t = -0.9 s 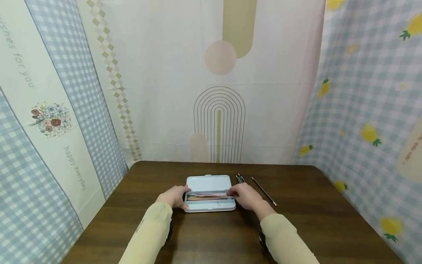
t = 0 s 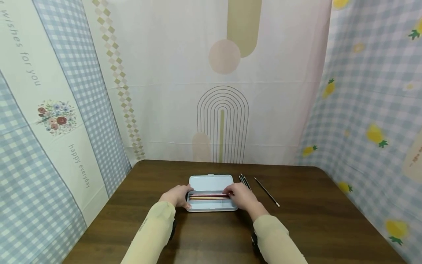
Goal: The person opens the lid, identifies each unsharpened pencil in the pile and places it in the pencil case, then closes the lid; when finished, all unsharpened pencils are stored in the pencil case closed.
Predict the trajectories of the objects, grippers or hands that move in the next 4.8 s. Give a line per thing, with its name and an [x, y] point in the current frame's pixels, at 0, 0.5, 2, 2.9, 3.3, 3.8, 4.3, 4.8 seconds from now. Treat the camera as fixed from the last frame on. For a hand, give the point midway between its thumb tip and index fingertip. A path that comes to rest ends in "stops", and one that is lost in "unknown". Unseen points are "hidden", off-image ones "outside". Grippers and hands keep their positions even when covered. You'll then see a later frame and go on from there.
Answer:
right hand: [227, 195] [227, 195] [252, 199] [253, 204] [253, 205] [253, 201] stops

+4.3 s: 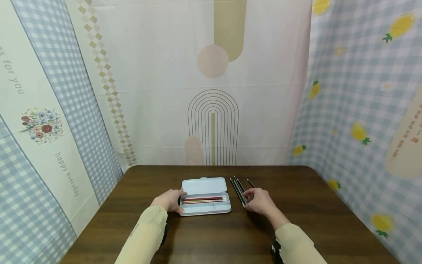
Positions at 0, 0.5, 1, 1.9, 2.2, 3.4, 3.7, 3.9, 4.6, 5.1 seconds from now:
green unsharpened pencil: [241, 193] [240, 192] [241, 192] [241, 190] [236, 186] [220, 196] [215, 197] [213, 198] [206, 200] [204, 201]
right hand: [245, 201] [247, 200] [247, 198] [248, 200] [245, 198] [238, 202] [235, 200] [235, 199] [224, 199] [220, 198]

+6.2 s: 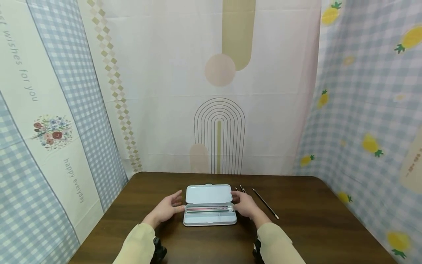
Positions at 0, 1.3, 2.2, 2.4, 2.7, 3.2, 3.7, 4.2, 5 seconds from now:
left hand: [186, 199] [184, 194] [186, 195] [186, 193] [187, 188] [188, 187] [193, 194] [198, 205] [205, 217]
right hand: [234, 200] [233, 202] [234, 201] [234, 201] [233, 201] [234, 202] [233, 203] [233, 206] [221, 216]

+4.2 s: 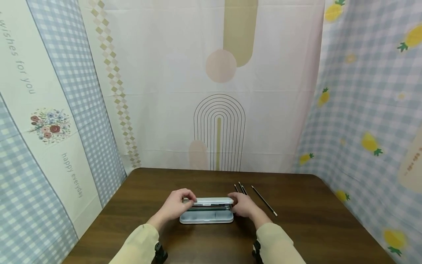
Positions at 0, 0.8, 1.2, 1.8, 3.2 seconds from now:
left hand: [196, 202] [203, 214] [205, 216] [208, 216] unknown
right hand: [232, 204] [219, 214] stops

